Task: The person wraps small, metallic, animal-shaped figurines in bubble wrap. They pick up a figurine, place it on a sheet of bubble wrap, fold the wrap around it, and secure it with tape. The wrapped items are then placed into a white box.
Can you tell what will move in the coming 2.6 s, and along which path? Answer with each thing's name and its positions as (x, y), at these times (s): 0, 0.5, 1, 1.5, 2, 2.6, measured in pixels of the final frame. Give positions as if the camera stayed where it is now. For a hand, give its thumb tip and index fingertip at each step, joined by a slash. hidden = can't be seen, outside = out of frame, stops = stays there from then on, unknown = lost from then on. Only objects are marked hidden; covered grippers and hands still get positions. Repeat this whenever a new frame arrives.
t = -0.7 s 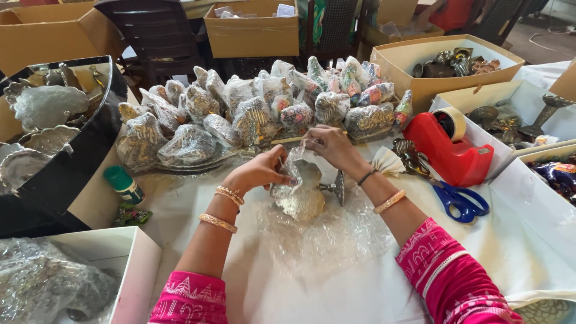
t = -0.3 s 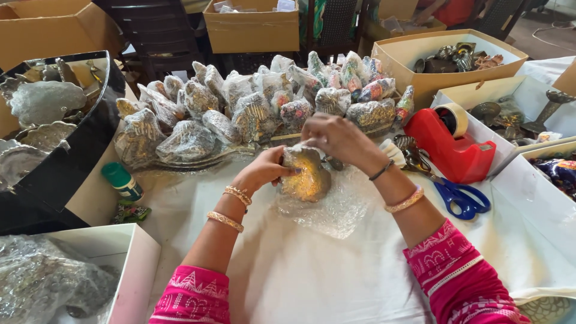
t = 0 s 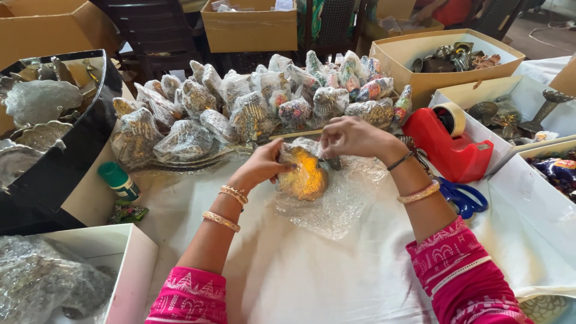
scalloped metal dish with stand: (304, 175) (307, 172) (303, 163) (302, 160) (304, 154) (314, 151)
clear bubble wrap sheet: (328, 193) (328, 191) (317, 188) (315, 192) (316, 195) (316, 200)
left hand: (295, 168)/(288, 157) (300, 176)/(294, 144) (240, 150)/(252, 133) (233, 153)/(242, 149) (256, 163)/(264, 150) (263, 174)/(266, 166)
right hand: (323, 158)/(325, 142) (323, 151)/(325, 124) (327, 151)/(317, 118) (326, 152)/(316, 119) (331, 152)/(322, 137) (340, 149)/(330, 141)

